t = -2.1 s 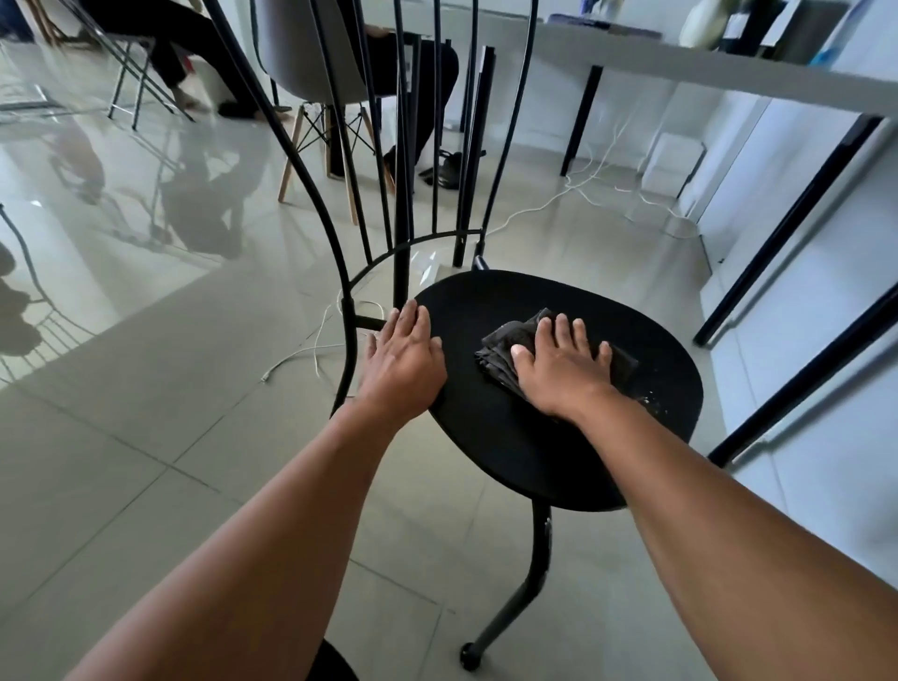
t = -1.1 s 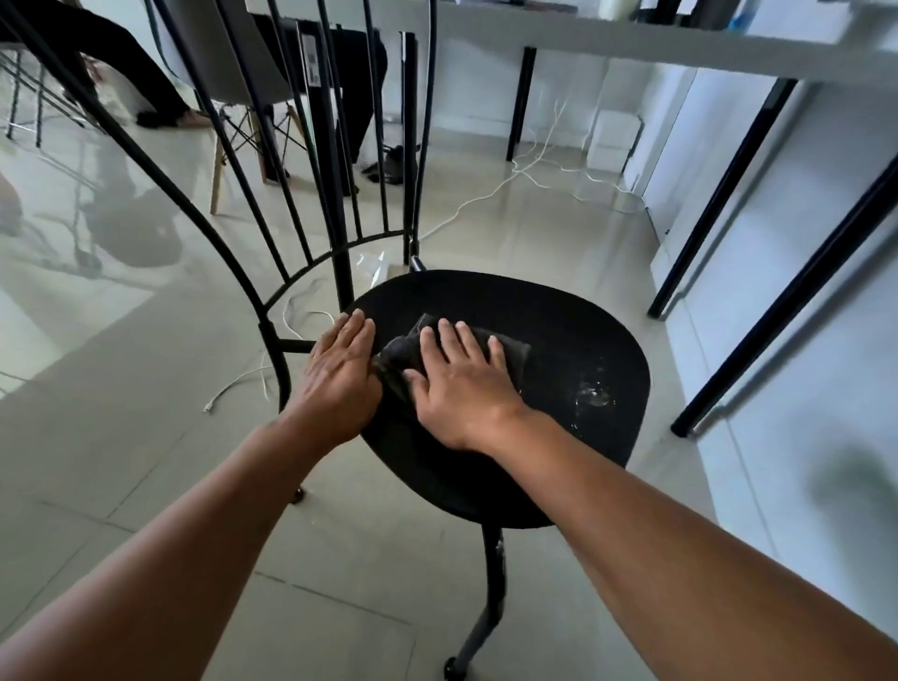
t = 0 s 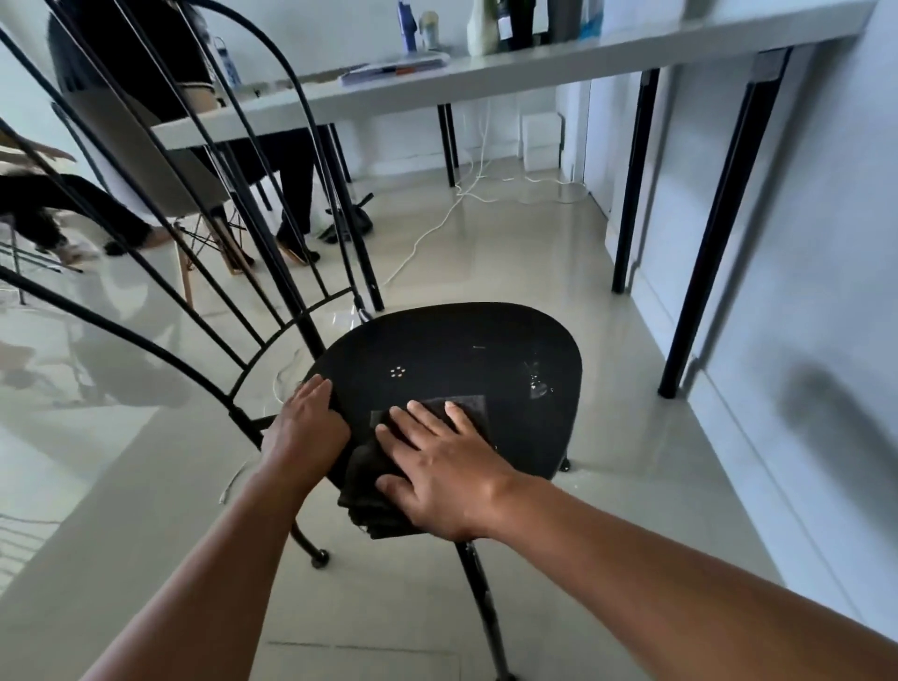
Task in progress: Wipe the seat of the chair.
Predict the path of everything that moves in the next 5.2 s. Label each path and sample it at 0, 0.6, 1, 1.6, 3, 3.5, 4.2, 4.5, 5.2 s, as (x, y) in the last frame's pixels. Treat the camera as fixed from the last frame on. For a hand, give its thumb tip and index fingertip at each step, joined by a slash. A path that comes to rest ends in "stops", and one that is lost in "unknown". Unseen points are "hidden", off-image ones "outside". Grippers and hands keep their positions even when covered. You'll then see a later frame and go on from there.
dark grey cleaning cloth: (410, 461) (429, 378) (428, 396) (367, 374) (497, 335) (497, 458) (483, 445) (493, 522) (461, 581)
left hand: (331, 418)/(344, 402) (376, 383)/(355, 360) (435, 384)/(422, 353) (420, 368)/(397, 341) (417, 390)/(382, 364) (419, 405)/(422, 369) (402, 417)/(419, 404) (409, 433)/(420, 427) (415, 441)/(423, 424)
right hand: (383, 471)/(383, 419) (387, 398)/(390, 364) (482, 335)/(481, 327) (495, 335)/(498, 313) (488, 337)/(502, 308) (476, 472)/(477, 419) (451, 467)/(450, 425) (481, 562)/(474, 518) (469, 539)/(492, 531)

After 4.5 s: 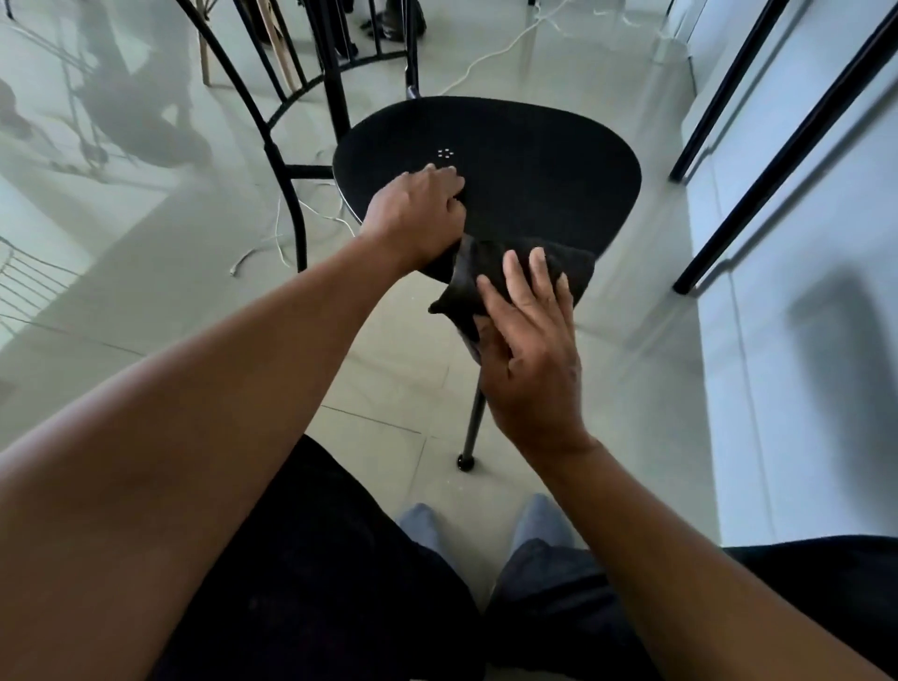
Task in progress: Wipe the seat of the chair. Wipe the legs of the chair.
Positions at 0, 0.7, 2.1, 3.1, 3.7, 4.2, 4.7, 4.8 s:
dark grey cleaning cloth: (511, 288) (465, 334) (470, 400) (467, 450) (464, 397) (468, 430) (457, 463) (465, 442)
left hand: (444, 203)/(454, 209) (449, 213)/(457, 207) (501, 295)/(478, 221) (499, 294)/(477, 221) (499, 286)/(476, 241) (498, 286)/(483, 235) stops
right hand: (491, 317)/(492, 283) (482, 301)/(504, 303) (477, 412)/(493, 389) (457, 451)/(462, 438) (454, 397)/(455, 385) (459, 437)/(464, 425) (468, 463)/(459, 458) (469, 448)/(462, 447)

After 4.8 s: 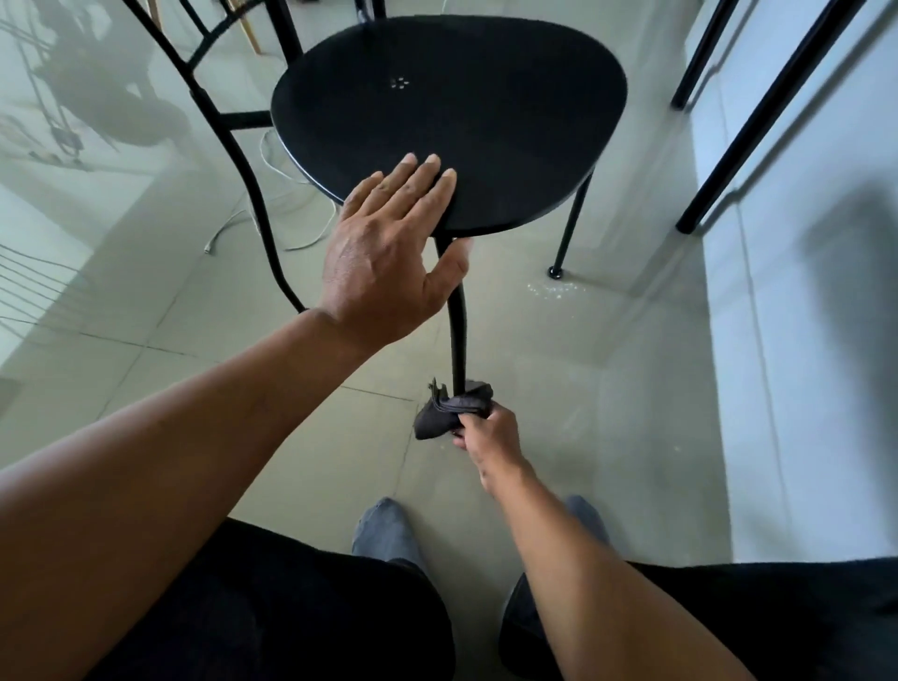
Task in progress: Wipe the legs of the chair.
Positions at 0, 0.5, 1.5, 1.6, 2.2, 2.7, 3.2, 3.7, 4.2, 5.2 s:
dark grey cleaning cloth: (450, 409) (529, 236) (536, 106) (513, 120) (580, 53) (633, 84) (651, 53) (537, 127) (554, 222) (542, 239)
black metal chair: (449, 119) (445, 111) (434, 116) (419, 121) (394, 124) (409, 114) (409, 114) (385, 142) (408, 131) (406, 139)
left hand: (457, 231)/(439, 174) (426, 211)/(452, 180) (480, 241)/(505, 154) (438, 252)/(475, 168) (526, 126)/(511, 109) (611, 22)/(603, 30) outside (522, 94)/(504, 52) (570, 127)/(537, 48) (570, 117)/(558, 60)
right hand: (455, 415)/(447, 414) (564, 201)/(545, 193) (516, 127)/(521, 93) (495, 146)/(500, 111) (594, 32)/(562, 83) outside/(597, 35) (708, 28)/(674, 27) (571, 117)/(555, 92) (567, 208)/(549, 208) (545, 245)/(539, 237)

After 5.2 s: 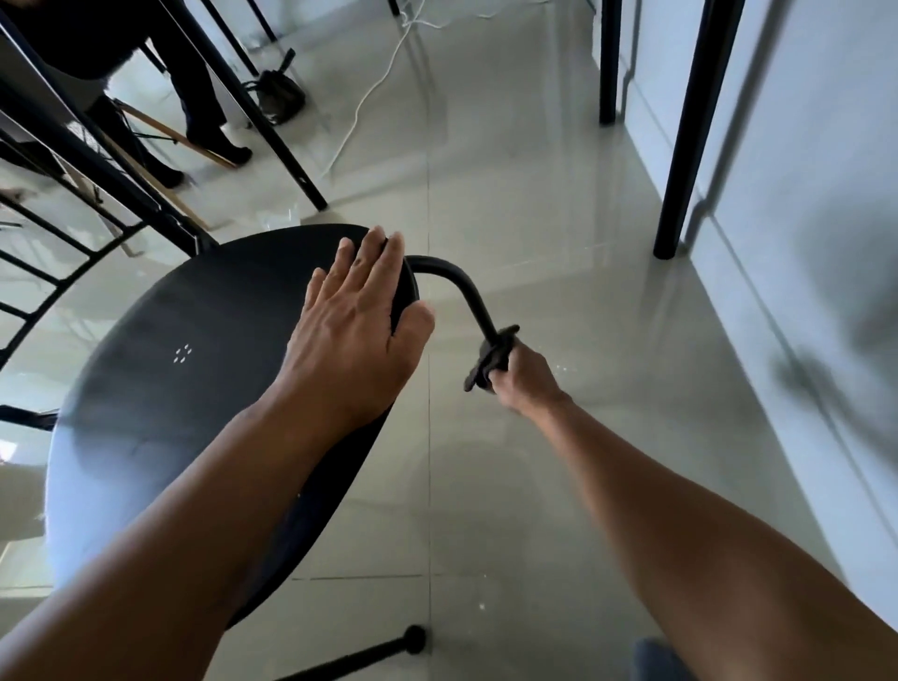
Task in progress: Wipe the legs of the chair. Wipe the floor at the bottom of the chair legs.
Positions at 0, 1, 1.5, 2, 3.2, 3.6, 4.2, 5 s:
dark grey cleaning cloth: (491, 359) (509, 389) (512, 320) (537, 341) (579, 411) (535, 427) (521, 428) (583, 414)
black metal chair: (232, 407) (239, 398) (228, 391) (242, 412) (292, 334) (291, 321) (292, 362) (299, 339)
left hand: (419, 302)/(391, 229) (448, 301)/(456, 284) (459, 314)/(443, 290) (492, 337)/(467, 320) (507, 348)/(504, 343) (507, 343)/(506, 340) (510, 339)/(508, 335) (511, 321)/(509, 318)
right hand: (497, 366)/(488, 357) (518, 383)/(504, 386) (547, 308)/(521, 300) (536, 336)/(525, 327) (589, 450)/(552, 427) (528, 472)/(502, 444) (513, 465)/(489, 444) (595, 445)/(562, 433)

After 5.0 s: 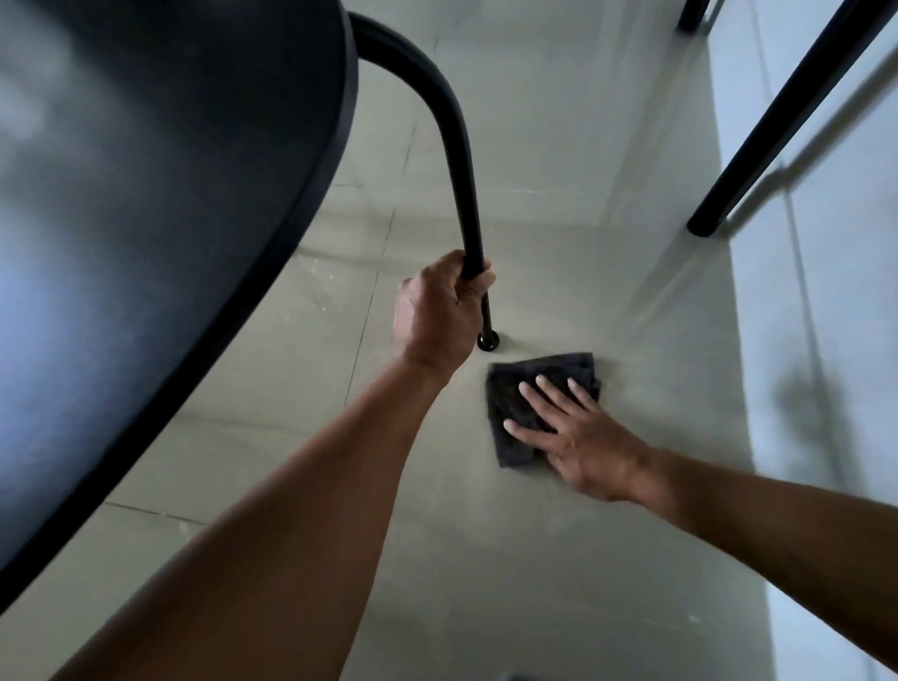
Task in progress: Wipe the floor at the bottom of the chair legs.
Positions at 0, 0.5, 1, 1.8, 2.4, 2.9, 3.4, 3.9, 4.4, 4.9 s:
dark grey cleaning cloth: (542, 404) (507, 412) (471, 420) (417, 564) (391, 543) (379, 631) (342, 644) (301, 612) (133, 513) (211, 421)
black metal chair: (140, 211) (158, 209) (106, 261) outside outside (18, 354) (68, 302) (92, 251) (50, 255) (82, 274)
left hand: (486, 268)/(484, 263) (492, 259)/(489, 256) (475, 302)/(469, 283) outside outside (79, 664)/(147, 637) (216, 633)/(229, 604) (351, 602)/(312, 563) (209, 485)/(159, 471) (276, 414)/(232, 382)

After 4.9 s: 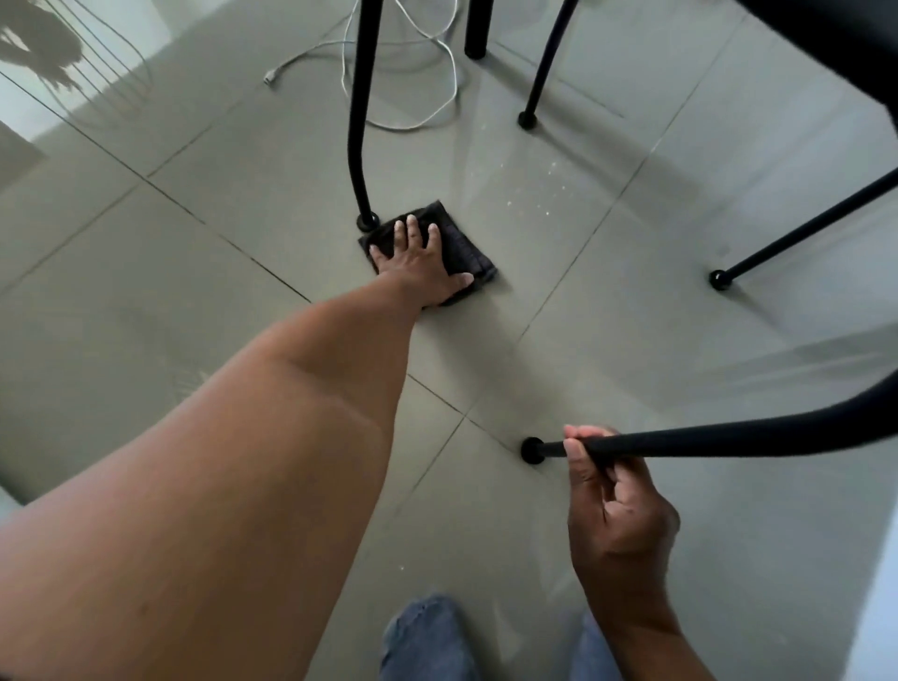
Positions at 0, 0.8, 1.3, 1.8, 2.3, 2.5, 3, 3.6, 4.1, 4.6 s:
dark grey cleaning cloth: (428, 256) (423, 527) (459, 259) (437, 210) (432, 229) (432, 229) (441, 230) (609, 213) (557, 164) (471, 187)
black metal chair: (849, 35) outside (824, 3) outside outside outside outside outside outside outside
left hand: (474, 282)/(436, 231) (470, 567)/(432, 492) (495, 284)/(466, 231) (480, 236)/(442, 195) (353, 116)/(340, 118) outside outside/(379, 53) outside/(374, 69) outside/(375, 73) outside/(374, 72)
right hand: (581, 444)/(580, 428) (579, 439)/(579, 432) (580, 440)/(575, 424) (577, 432)/(575, 415) (462, 396)/(476, 371) (430, 310)/(443, 292) (404, 267)/(409, 231) (549, 202)/(578, 189) (533, 185)/(547, 158) (433, 227)/(439, 194)

